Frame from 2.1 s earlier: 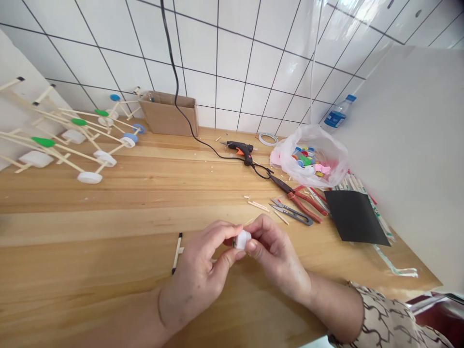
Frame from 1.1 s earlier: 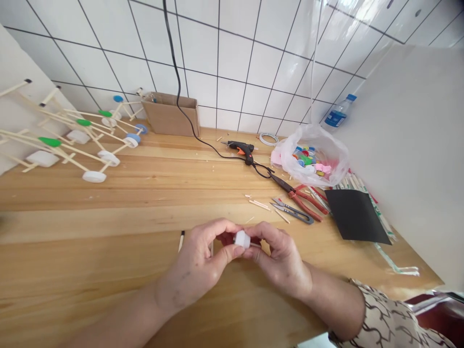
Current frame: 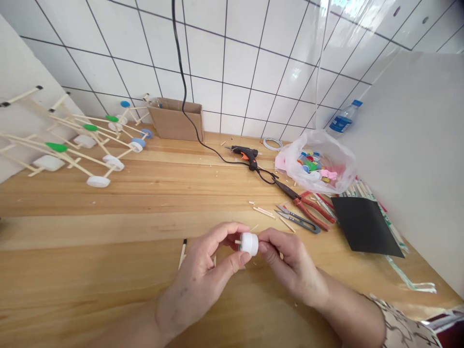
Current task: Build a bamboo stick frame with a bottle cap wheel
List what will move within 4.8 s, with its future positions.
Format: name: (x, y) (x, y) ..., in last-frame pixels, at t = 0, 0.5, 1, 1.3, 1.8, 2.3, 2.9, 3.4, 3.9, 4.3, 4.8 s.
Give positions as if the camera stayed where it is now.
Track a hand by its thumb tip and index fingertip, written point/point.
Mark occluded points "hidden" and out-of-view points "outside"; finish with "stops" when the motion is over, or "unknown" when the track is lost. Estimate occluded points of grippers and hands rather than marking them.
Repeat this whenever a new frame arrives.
left hand: (247, 248)/(251, 232) (247, 239)/(249, 229) (249, 240)/(254, 240) (248, 237)/(253, 233) (249, 244)/(252, 230) (248, 253)/(258, 239) (244, 239)/(248, 228) (247, 247)/(254, 232) (246, 252)/(257, 241) (246, 245)/(251, 229) (249, 250)/(251, 238)
right hand: (259, 246)/(252, 255) (259, 250)/(254, 248) (251, 255)/(251, 242) (252, 248)/(250, 243) (254, 240)/(250, 247) (254, 253)/(246, 252) (258, 239)/(254, 247) (255, 248)/(249, 245) (255, 253)/(248, 248) (252, 246)/(248, 237) (250, 253)/(250, 246)

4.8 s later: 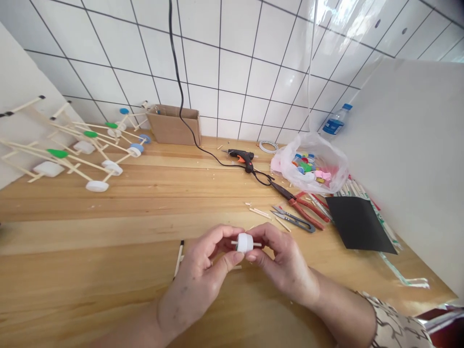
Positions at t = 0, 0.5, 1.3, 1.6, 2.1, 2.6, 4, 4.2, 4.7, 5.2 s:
bamboo stick fork frame: (212, 261) (212, 261) (212, 261) (212, 261) (212, 261) (212, 261) (214, 250) (217, 249) (219, 253) (219, 254)
left hand: (243, 248)/(246, 237) (244, 249)/(245, 238) (243, 241)/(243, 226) (244, 240)/(244, 226) (245, 246)/(243, 232) (245, 250)/(241, 232) (214, 231)/(221, 238) (216, 232)/(225, 239) (220, 234)/(225, 242) (218, 235)/(233, 237)
right hand: (245, 251)/(245, 245) (244, 251)/(247, 245) (247, 242)/(246, 244) (249, 241)/(249, 248) (252, 238)/(253, 244) (250, 237)/(252, 244) (253, 241)/(258, 247) (261, 238)/(249, 233) (251, 249)/(237, 243) (251, 250)/(239, 246)

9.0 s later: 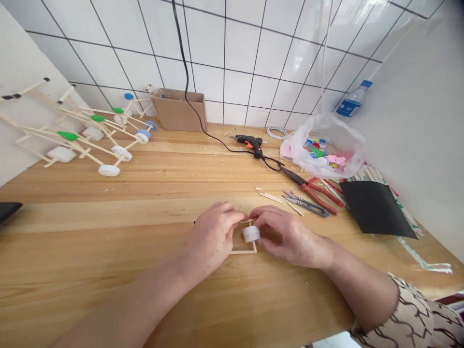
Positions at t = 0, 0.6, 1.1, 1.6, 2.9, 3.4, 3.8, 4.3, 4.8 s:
white bottle cap wheel on stick axle: (252, 234) (250, 234) (252, 231) (255, 227) (256, 226) stops
bamboo stick fork frame: (233, 239) (233, 239) (234, 238) (239, 236) (241, 233) (241, 234) (241, 233) (241, 231) (240, 230)
left hand: (231, 221)/(249, 224) (233, 220)/(248, 225) (237, 219)/(246, 219) (253, 249)/(246, 253) (246, 240)/(247, 252) (247, 240)/(247, 250) (246, 241)/(250, 241) (245, 236)/(256, 224) (244, 235)/(254, 214)
right hand: (262, 238)/(254, 236) (261, 238)/(252, 235) (261, 235)/(255, 235) (264, 232)/(259, 231) (265, 231)/(259, 230) (265, 231)/(259, 230) (266, 232)/(261, 230) (265, 226)/(259, 224) (265, 226)/(256, 221)

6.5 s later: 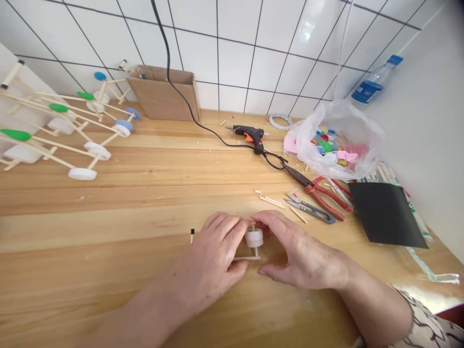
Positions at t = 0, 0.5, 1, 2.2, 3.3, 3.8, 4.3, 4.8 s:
white bottle cap wheel on stick axle: (254, 238) (255, 239) (255, 233) (264, 219) (249, 241) (247, 240) (258, 235) (249, 242)
bamboo stick fork frame: (234, 247) (234, 250) (230, 237) (238, 217) (228, 248) (227, 248) (211, 255) (211, 255)
left hand: (239, 250)/(254, 229) (244, 252)/(255, 231) (235, 245)/(244, 212) (226, 222)/(236, 203) (232, 228)/(246, 230) (229, 227)/(241, 231) (242, 237)/(257, 215) (258, 251)/(268, 237)
right hand: (265, 266)/(252, 222) (257, 262)/(247, 229) (256, 253)/(251, 220) (258, 234)/(263, 207) (247, 264)/(243, 229) (255, 249)/(248, 238) (264, 237)/(257, 229) (261, 243)/(260, 238)

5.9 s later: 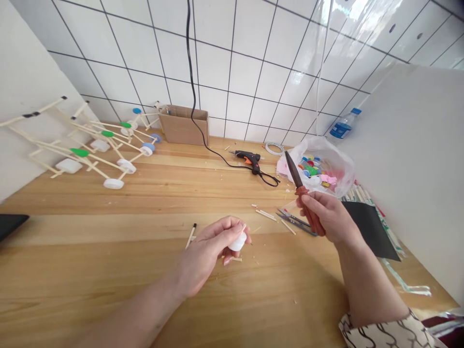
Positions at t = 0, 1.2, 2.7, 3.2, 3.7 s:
white bottle cap wheel on stick axle: (238, 240) (228, 224) stops
red-handled pliers: (304, 196) (257, 229) (259, 232) stops
left hand: (245, 225)/(245, 237) (243, 224)/(241, 225) (244, 225)/(242, 225) (244, 228)/(245, 222) (243, 227)/(244, 220)
right hand: (300, 198)/(299, 207) (275, 261)/(262, 248) (263, 262)/(254, 237) (278, 263)/(258, 246) (276, 260)/(262, 249)

